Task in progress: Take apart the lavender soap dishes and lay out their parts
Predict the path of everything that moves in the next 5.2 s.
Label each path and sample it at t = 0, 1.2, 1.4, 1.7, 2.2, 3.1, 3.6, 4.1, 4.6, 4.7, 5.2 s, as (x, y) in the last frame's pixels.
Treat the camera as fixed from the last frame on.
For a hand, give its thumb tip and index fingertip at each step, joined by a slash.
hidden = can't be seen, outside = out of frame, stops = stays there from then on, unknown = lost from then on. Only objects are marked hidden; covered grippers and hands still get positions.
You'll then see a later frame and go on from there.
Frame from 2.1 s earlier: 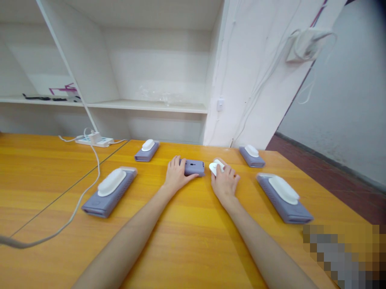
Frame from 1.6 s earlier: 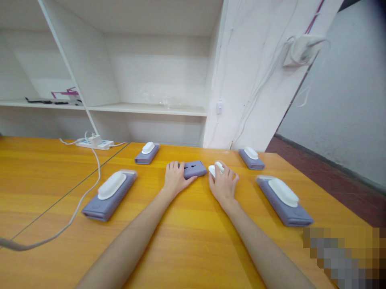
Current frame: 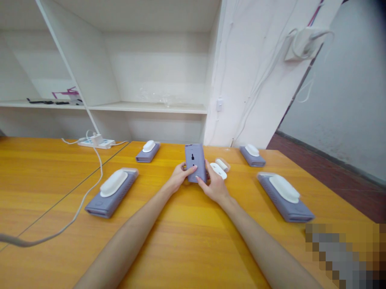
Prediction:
lavender perforated soap dish body: (194, 160) (188, 162) (188, 161) (188, 163) (188, 162) (189, 164) (185, 162) (171, 159) (174, 159) (178, 159) (184, 162)
lavender oval end cap: (197, 177) (204, 175) (204, 175) (204, 175) (203, 175) (202, 179) (202, 177) (210, 172) (222, 166) (220, 166) (213, 167)
lavender slotted pusher plate: hidden hidden hidden hidden hidden hidden hidden hidden (245, 149) (220, 134) (211, 136)
thin wire spring: hidden hidden hidden hidden hidden hidden hidden (194, 165) (231, 149) (220, 148) (211, 148)
left hand: (196, 167)/(196, 163) (191, 161)/(179, 155) (191, 161)/(180, 155) (191, 161)/(180, 156) (191, 162)/(180, 155) (192, 163)/(180, 156) (187, 160)/(178, 156) (170, 156)/(161, 156) (177, 156)/(161, 155) (180, 157)/(167, 154) (190, 165)/(179, 156)
right hand: (199, 177)/(206, 159) (202, 178)/(201, 162) (201, 179)/(200, 162) (201, 179)/(200, 163) (201, 179)/(200, 164) (200, 180)/(200, 166) (200, 180)/(199, 164) (208, 174)/(212, 162) (218, 166)/(227, 161) (217, 166)/(226, 161) (210, 170)/(216, 164)

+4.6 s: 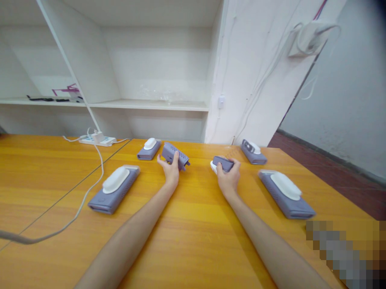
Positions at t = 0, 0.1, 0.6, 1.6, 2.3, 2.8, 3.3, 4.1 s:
lavender perforated soap dish body: (176, 157) (179, 157) (186, 159) (191, 158) stops
lavender oval end cap: (223, 164) (222, 164) (214, 164) (207, 167) (205, 169) (206, 171) (204, 173) (203, 172)
lavender slotted pusher plate: (247, 146) (221, 132) (213, 133) (198, 146) (204, 180) (195, 166) (223, 156) (222, 162)
thin wire spring: (233, 147) (222, 145) (213, 146) (202, 155) hidden hidden (212, 159) (208, 161)
left hand: (179, 153)/(163, 152) (182, 154)/(168, 151) (192, 162)/(181, 154) (199, 170)/(198, 160) (199, 173)/(204, 168) (197, 171)/(201, 167) (201, 170)/(201, 165) (196, 166)/(196, 164)
right hand: (220, 163)/(229, 159) (218, 164)/(227, 159) (212, 167)/(218, 161) (207, 170)/(210, 164) (205, 173)/(204, 165) (203, 174)/(204, 165) (212, 167)/(230, 153) (221, 165)/(218, 159)

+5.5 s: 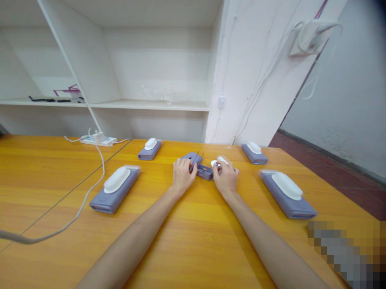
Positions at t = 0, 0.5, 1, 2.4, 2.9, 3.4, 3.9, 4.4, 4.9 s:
lavender perforated soap dish body: (192, 158) (192, 158) (192, 158) (192, 158) (192, 158) (192, 158) (190, 155) (191, 156) (196, 151)
lavender slotted pusher plate: (219, 167) (218, 169) (216, 170) (208, 169) (208, 167) (208, 169) (206, 167) hidden hidden
thin wire spring: (203, 157) (204, 160) (206, 160) hidden hidden hidden hidden (196, 169) (197, 165)
left hand: (195, 165)/(192, 169) (197, 167)/(194, 166) (197, 167)/(195, 167) (200, 170)/(198, 168) (200, 169)/(198, 168) (197, 166)/(196, 165) (194, 162)/(194, 156) (181, 160)/(184, 159) (190, 164)/(194, 155)
right hand: (216, 165)/(216, 164) (215, 166)/(214, 161) (214, 168)/(212, 161) (204, 171)/(208, 158) (206, 169)/(210, 157) (205, 171)/(205, 162) stops

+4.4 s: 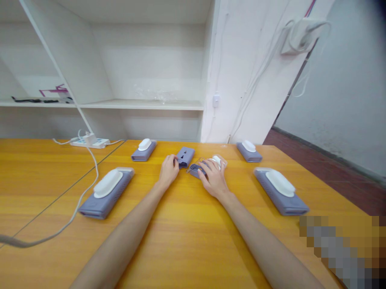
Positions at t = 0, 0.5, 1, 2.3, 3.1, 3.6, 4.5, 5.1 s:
lavender perforated soap dish body: (185, 157) (191, 151) stops
white oval mounting plate: (213, 163) (213, 163) (213, 163) (212, 164) (208, 157) (200, 147) (191, 140) (192, 141)
thin wire spring: (190, 169) (192, 166) (194, 165) stops
left hand: (176, 161)/(179, 160) (185, 164)/(189, 155) (187, 159)/(190, 153) (195, 165)/(195, 162) (194, 168)/(194, 166) (200, 177)/(195, 169) (200, 179)/(196, 169) (193, 174)/(194, 167)
right hand: (200, 171)/(198, 165) (200, 171)/(198, 164) (201, 170)/(200, 164) (213, 167)/(212, 163) (211, 161)/(210, 156) (202, 148)/(201, 146) (197, 146)/(194, 141) (218, 162)/(217, 155)

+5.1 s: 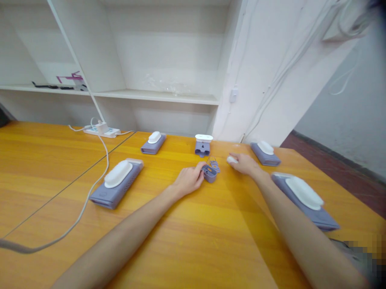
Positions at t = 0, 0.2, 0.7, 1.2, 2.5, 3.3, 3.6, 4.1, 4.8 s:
small white roller: (232, 160) (230, 152) (204, 146) (203, 143) stops
lavender oval end cap: (209, 173) (207, 173) (207, 173) (207, 173) (219, 152) (216, 152) (215, 148) stops
lavender slotted pusher plate: (215, 166) (215, 166) (215, 166) (215, 166) (214, 164) (207, 163) (205, 159) stops
thin wire spring: (209, 163) (201, 161) (184, 150) (190, 148) stops
left hand: (204, 173)/(206, 166) (199, 166)/(201, 161) (183, 156)/(181, 151) (187, 156)/(189, 153) (223, 182)/(221, 175) (203, 167)/(208, 167) (204, 166)/(206, 164) (206, 167)/(207, 163) (205, 166)/(202, 163)
right hand: (231, 161)/(230, 155) (228, 155)/(230, 145) (206, 148)/(203, 144) (210, 147)/(206, 141) (219, 153)/(219, 152) (217, 154)/(218, 152) (218, 156)/(217, 156) stops

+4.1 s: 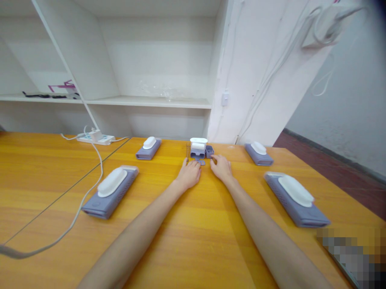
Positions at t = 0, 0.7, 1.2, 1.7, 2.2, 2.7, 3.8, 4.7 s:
lavender soap dish with white mount: (259, 153) (259, 153) (259, 153) (259, 153) (259, 153) (259, 153) (256, 152) (221, 165)
left hand: (201, 170)/(202, 166) (200, 170)/(197, 167) (201, 170)/(200, 165) (201, 170)/(201, 164) (202, 170)/(201, 164) (202, 170)/(201, 166) (203, 172)/(202, 169) (207, 183)/(208, 166)
right hand: (211, 160)/(210, 156) (211, 161)/(210, 157) (211, 161)/(210, 157) (211, 161)/(210, 157) (212, 160)/(211, 156) (224, 156)/(223, 152) (239, 159)/(246, 157) (202, 168)/(200, 156)

